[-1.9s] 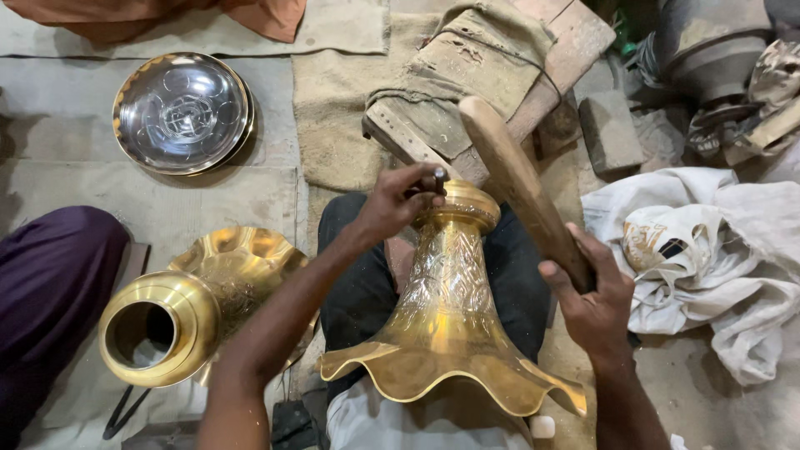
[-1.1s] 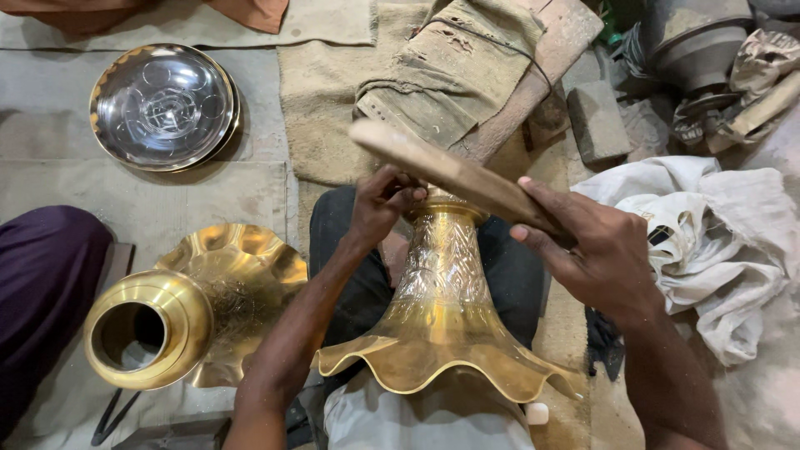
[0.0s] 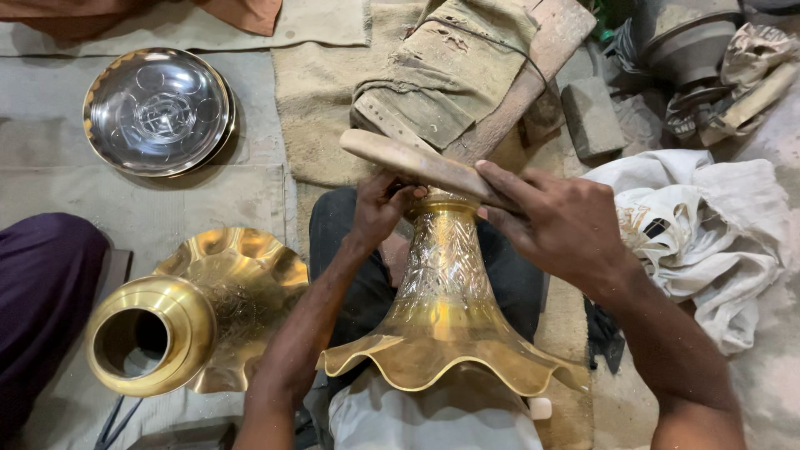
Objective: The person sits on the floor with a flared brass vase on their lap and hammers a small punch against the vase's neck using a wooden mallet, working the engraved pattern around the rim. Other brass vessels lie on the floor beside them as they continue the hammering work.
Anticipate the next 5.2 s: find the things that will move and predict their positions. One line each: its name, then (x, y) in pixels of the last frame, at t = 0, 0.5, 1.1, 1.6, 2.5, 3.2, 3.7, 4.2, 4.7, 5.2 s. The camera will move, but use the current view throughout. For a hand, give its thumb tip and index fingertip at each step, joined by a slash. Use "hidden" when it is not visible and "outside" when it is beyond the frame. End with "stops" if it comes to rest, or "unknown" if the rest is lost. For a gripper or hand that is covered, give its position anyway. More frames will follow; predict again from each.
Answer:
wooden stick mallet: (438, 171) (430, 164) (422, 152) (424, 147) (443, 154) (470, 148) (473, 144) (434, 159) (426, 172) (556, 233)
small metal punch: (408, 185) (404, 184) (410, 180) (411, 180) (417, 180) (425, 174) (427, 176) (399, 186) (373, 188) (319, 298)
left hand: (422, 184)/(423, 173) (416, 179)/(424, 166) (415, 176)/(426, 161) (413, 183)/(424, 169) (411, 181)/(428, 164) (425, 184)/(433, 171) (423, 184)/(432, 172) (406, 189)/(403, 172) (384, 183)/(376, 175) (326, 301)/(313, 286)
right hand: (481, 217)/(485, 165) (478, 214)/(490, 161) (472, 224)/(482, 175) (471, 224)/(486, 175) (484, 224)/(499, 180) (504, 224)/(529, 177) (503, 229)/(525, 179) (488, 221)/(501, 168) (474, 212)/(478, 164) (561, 311)/(569, 288)

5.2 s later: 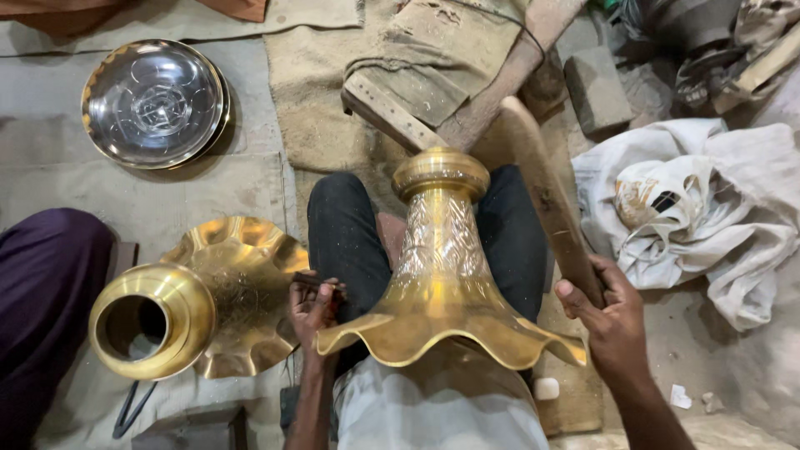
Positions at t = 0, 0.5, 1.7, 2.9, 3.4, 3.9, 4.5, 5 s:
flared engraved brass vase: (441, 275) (463, 272) (446, 281) stops
wooden stick mallet: (552, 206) (580, 229) (586, 153) (538, 163) (522, 167) (548, 167) (544, 168) (532, 177)
small metal punch: (318, 283) (351, 287) (482, 158) (481, 160) (477, 161) (483, 160) (481, 160) (488, 159)
left hand: (323, 284)/(312, 271) (351, 296)/(335, 272) (468, 168)/(488, 154) (467, 165)/(496, 150) (474, 178)/(493, 159) (469, 162)/(494, 155) (467, 158)/(493, 152) (479, 156)/(493, 159)
right hand: (558, 286)/(568, 263) (576, 274)/(552, 272) (578, 222)/(584, 213) (536, 223)/(543, 202) (532, 227)/(546, 206) (555, 227)/(559, 207) (558, 231)/(562, 207) (543, 237)/(545, 218)

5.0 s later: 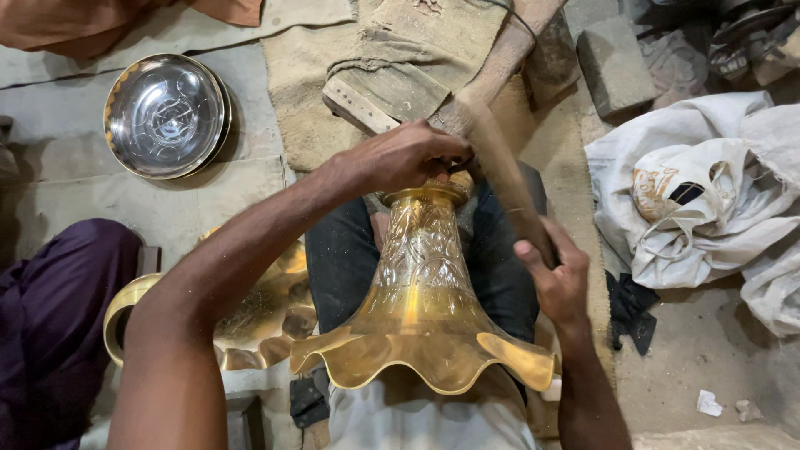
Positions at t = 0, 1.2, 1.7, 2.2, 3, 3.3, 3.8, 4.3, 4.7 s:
wooden stick mallet: (508, 181) (480, 157) (553, 138) (505, 166) (468, 142) (455, 116) (433, 148) (477, 116) (441, 146)
small metal punch: (460, 164) (431, 162) (456, 164) (455, 163) (416, 156) stops
left hand: (450, 161)/(466, 164) (424, 169)/(433, 156) (446, 177)/(464, 157) (450, 175)/(464, 158) (407, 164)/(420, 144) (402, 161)/(418, 140) (417, 160)/(423, 149) (408, 169)/(416, 147) (411, 165)/(422, 150)
right hand: (516, 246)/(525, 223) (511, 232)/(533, 196) (552, 230)/(564, 194) (517, 228)/(536, 200) (500, 220)/(537, 172) (491, 193)/(520, 135) (481, 212)/(490, 161) (499, 201)/(531, 144) (483, 210)/(499, 162)

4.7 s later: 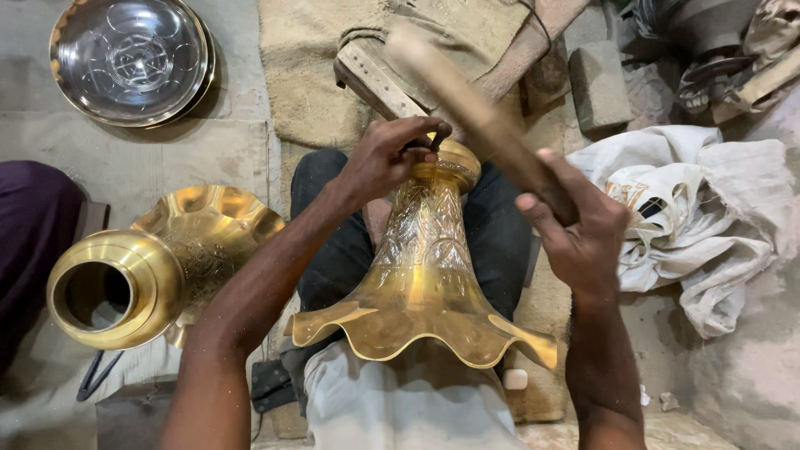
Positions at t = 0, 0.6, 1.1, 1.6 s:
wooden stick mallet: (485, 125) (465, 145) (484, 139) (523, 125)
right hand: (517, 194)/(542, 148) (498, 217)/(520, 176) (511, 211)/(535, 173) (520, 213)/(558, 174)

